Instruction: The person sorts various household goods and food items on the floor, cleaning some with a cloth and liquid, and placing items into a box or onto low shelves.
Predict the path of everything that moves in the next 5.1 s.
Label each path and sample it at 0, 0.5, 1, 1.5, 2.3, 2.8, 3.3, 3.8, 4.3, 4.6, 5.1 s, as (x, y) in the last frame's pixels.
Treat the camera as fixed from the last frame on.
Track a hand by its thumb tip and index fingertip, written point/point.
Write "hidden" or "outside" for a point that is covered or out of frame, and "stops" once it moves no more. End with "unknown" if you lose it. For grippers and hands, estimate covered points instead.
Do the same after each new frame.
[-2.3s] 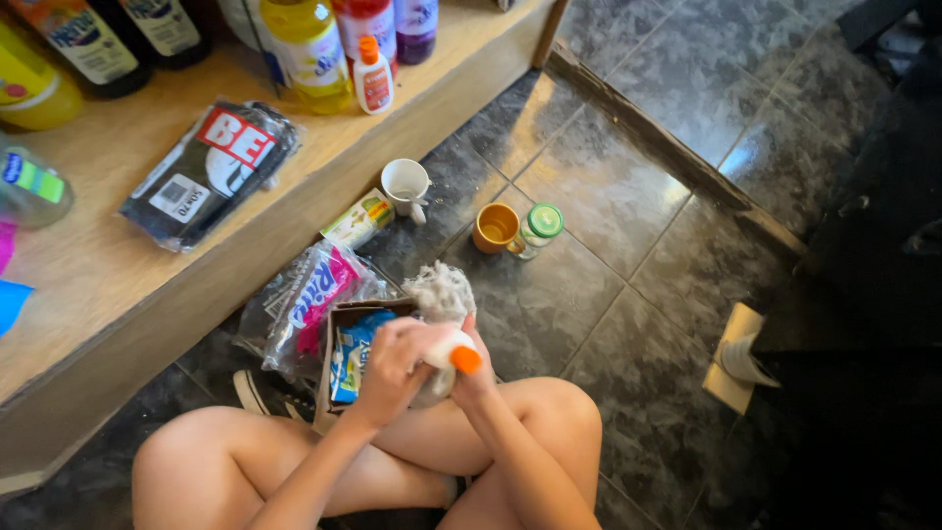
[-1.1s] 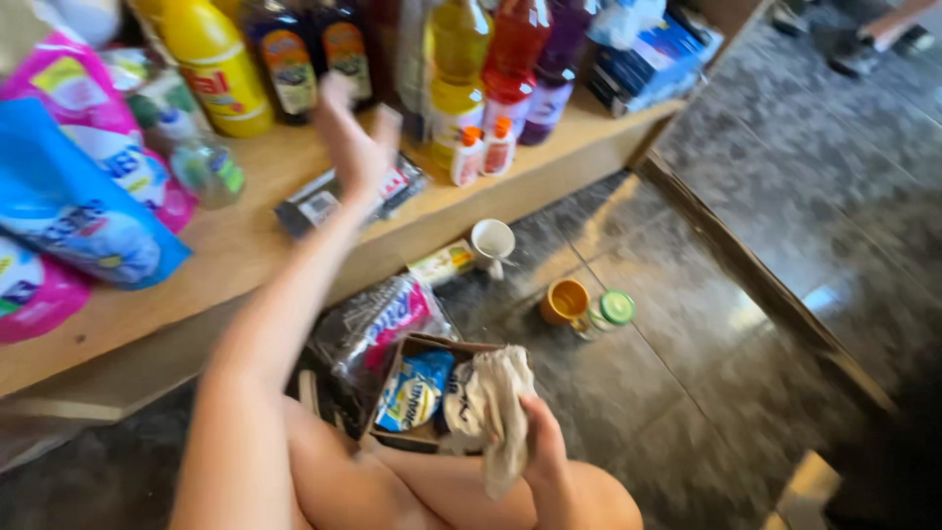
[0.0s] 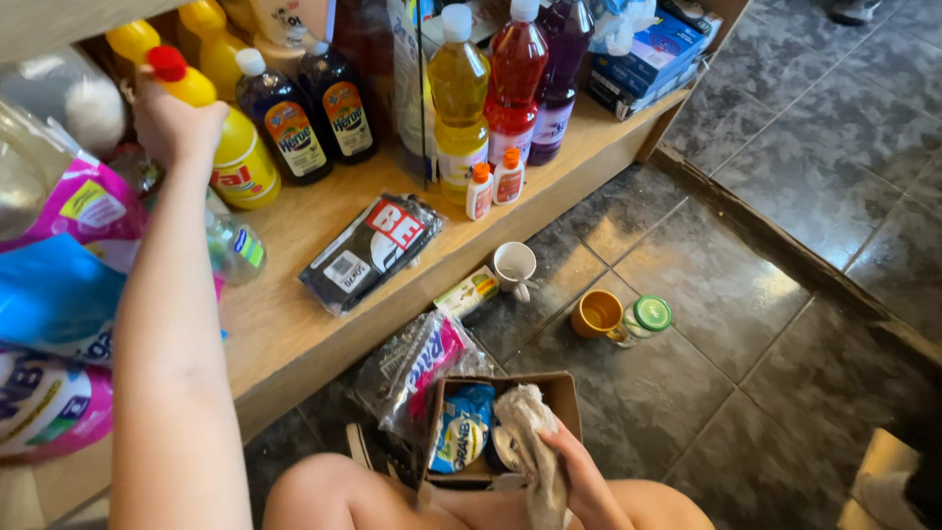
grey cleaning cloth: (533, 449) (550, 452) (561, 438) (560, 400) (579, 446) outside outside outside outside outside outside
yellow Val bottle with red cap: (221, 135) (313, 178) (670, 192) (667, 88) (562, 179) stops
left hand: (226, 105)/(163, 76) (327, 154)/(282, 124) (644, 142)/(615, 103) (654, 51)/(639, 17) outside/(560, 457) outside outside outside outside outside outside
right hand: (542, 440)/(528, 413) (558, 433)/(539, 415) (572, 425)/(562, 400) (570, 423)/(564, 401) (589, 467)/(594, 433) outside/(551, 529) outside outside outside outside outside

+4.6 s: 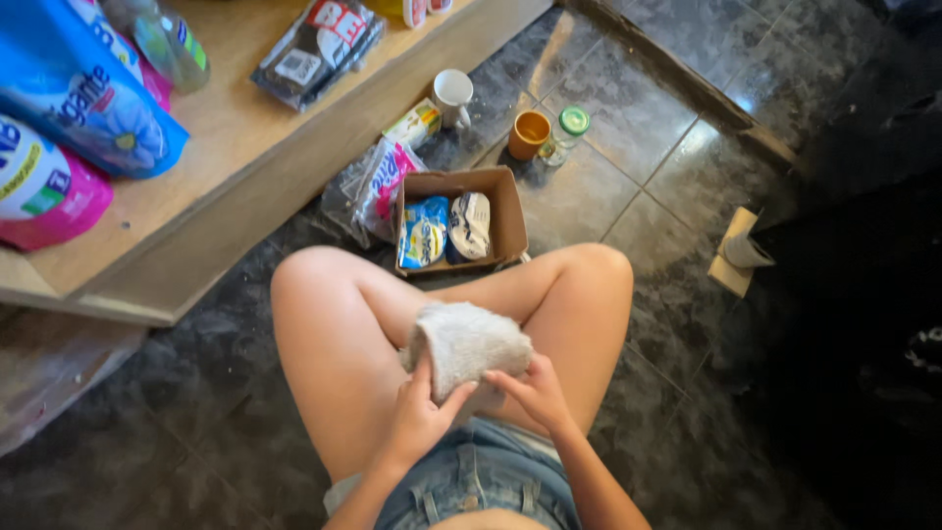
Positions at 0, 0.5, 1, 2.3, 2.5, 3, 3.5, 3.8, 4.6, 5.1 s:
grey cleaning cloth: (467, 346) (470, 320) (439, 280) (450, 320) (456, 315) (439, 311) (431, 314) stops
blue Gigante refill pouch: (85, 100) (85, 100) (85, 100) (85, 100) (85, 100) (75, 92) (190, 67) (240, 32) outside (206, 3)
left hand: (472, 395)/(433, 346) (443, 349)/(447, 308) (446, 320)/(443, 308) (313, 246)/(320, 236) (211, 179)/(109, 176) (182, 141)/(86, 159) (259, 134)/(191, 115) (297, 111)/(207, 65) (280, 49)/(172, 30) (282, 67)/(192, 52)
right hand: (489, 382)/(493, 370) (486, 335)/(508, 342) (513, 289)/(486, 274) (454, 331)/(443, 322) (460, 327)/(448, 314) (442, 320)/(435, 315) (433, 324)/(427, 314) stops

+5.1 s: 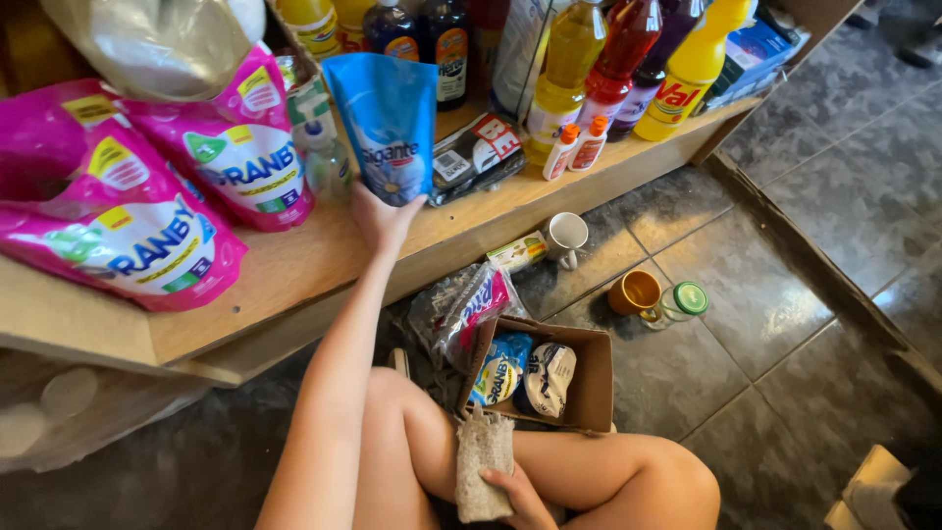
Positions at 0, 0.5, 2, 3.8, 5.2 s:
grey cleaning cloth: (484, 465) (486, 461) (471, 427) stops
blue Gigante refill pouch: (384, 128) (299, 195) (215, 239) stops
pink Granby detergent pouch: (235, 150) (235, 150) (235, 150) (209, 197) (212, 179)
clear soap pump bottle: (327, 162) hidden (350, 118) (286, 109) (286, 109)
left hand: (430, 200)/(360, 173) (359, 259)/(286, 249) (305, 377)/(275, 358) outside (375, 257)/(280, 191)
right hand: (484, 481)/(478, 460) (484, 482)/(482, 461) (342, 158)/(384, 95) (329, 184)/(337, 186) (342, 181)/(363, 187)

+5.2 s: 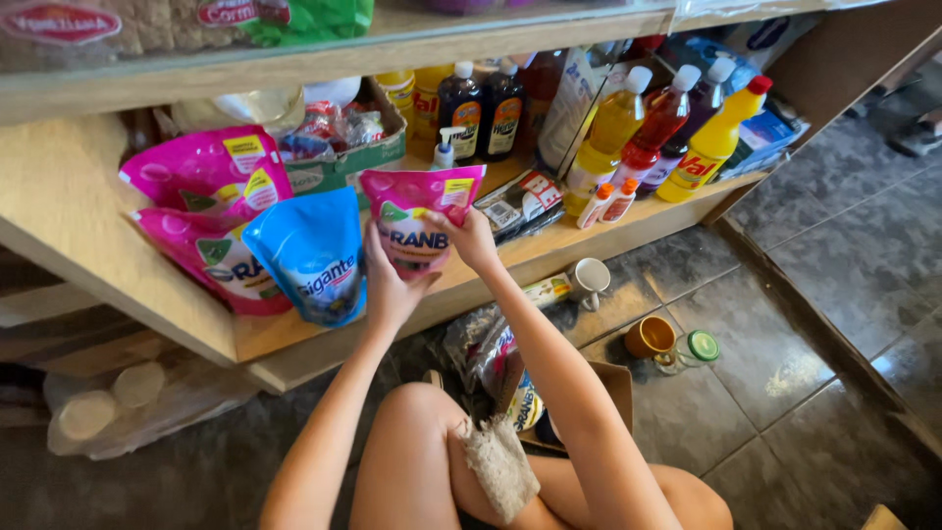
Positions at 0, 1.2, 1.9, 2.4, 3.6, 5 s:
pink Granby detergent pouch: (417, 221) (443, 174) (455, 136) (444, 135) (440, 115) (451, 101)
clear soap pump bottle: (445, 155) (508, 145) (499, 159) stops
left hand: (443, 287)/(374, 225) (471, 214)/(397, 199) (468, 194)/(419, 175) (455, 196)/(418, 163) (428, 150)/(418, 126) (437, 180)/(426, 152)
right hand: (423, 220)/(438, 226) (482, 147)/(512, 126) (456, 177)/(491, 141) (424, 160)/(455, 115) (419, 161)/(428, 127) (412, 153)/(428, 109)

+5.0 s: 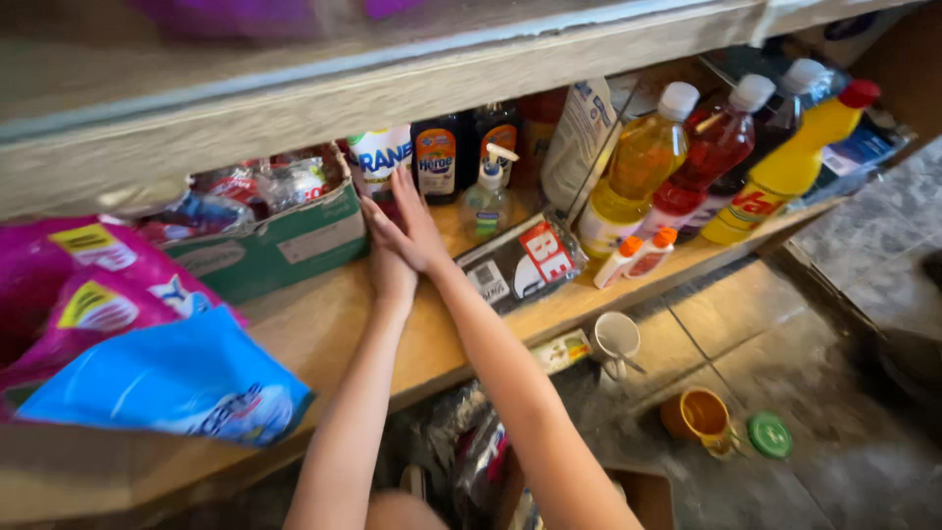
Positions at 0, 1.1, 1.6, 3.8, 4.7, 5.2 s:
blue Gigante refill pouch: (177, 386) (188, 410) (359, 300) (397, 185) (390, 195) (390, 195)
pink Granby detergent pouch: (380, 159) (326, 155) stops
pack of black trash bags: (520, 265) (520, 265) (520, 265) (520, 265) (531, 294) (532, 307)
left hand: (405, 238)/(390, 203) (271, 460)/(162, 470) (399, 360)/(316, 339) (413, 269)/(419, 236) (509, 337)/(497, 294) (524, 251)/(455, 206)
right hand: (358, 215)/(379, 152) outside outside outside outside unknown

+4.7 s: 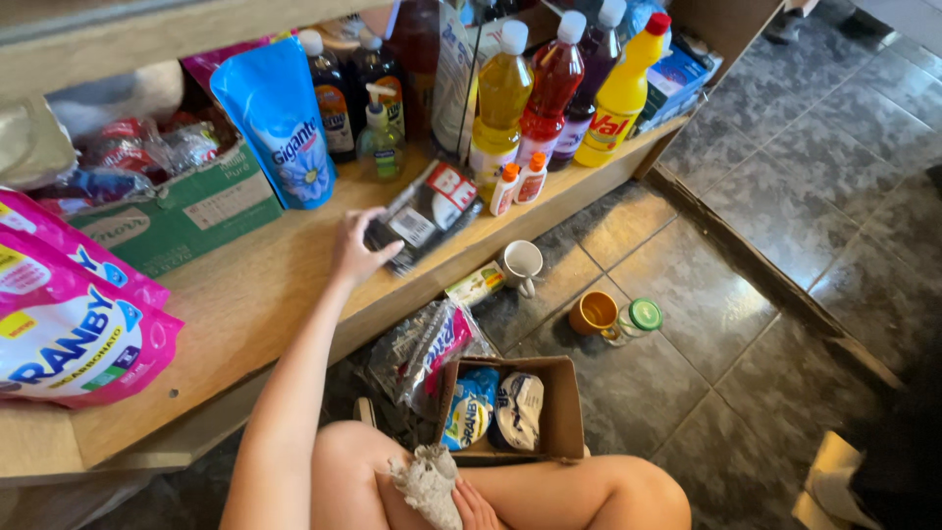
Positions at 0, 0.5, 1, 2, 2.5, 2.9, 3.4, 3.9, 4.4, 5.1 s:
grey cleaning cloth: (430, 484) (431, 480) (432, 476) (424, 503) (426, 498) (480, 477) (500, 223) (384, 175) (391, 238) outside
clear soap pump bottle: (380, 144) (372, 145) (363, 159) (188, 278) (200, 283) stops
pack of black trash bags: (424, 215) (425, 225) (425, 225) (425, 225) (425, 225) (437, 222) (379, 323) (347, 420) (319, 505) (319, 496)
left hand: (405, 247)/(390, 214) (407, 175)/(343, 146) (396, 186)/(337, 150) (233, 290)/(127, 316) (291, 357)/(248, 342) (466, 289)/(433, 219) (319, 377)/(316, 350) unknown

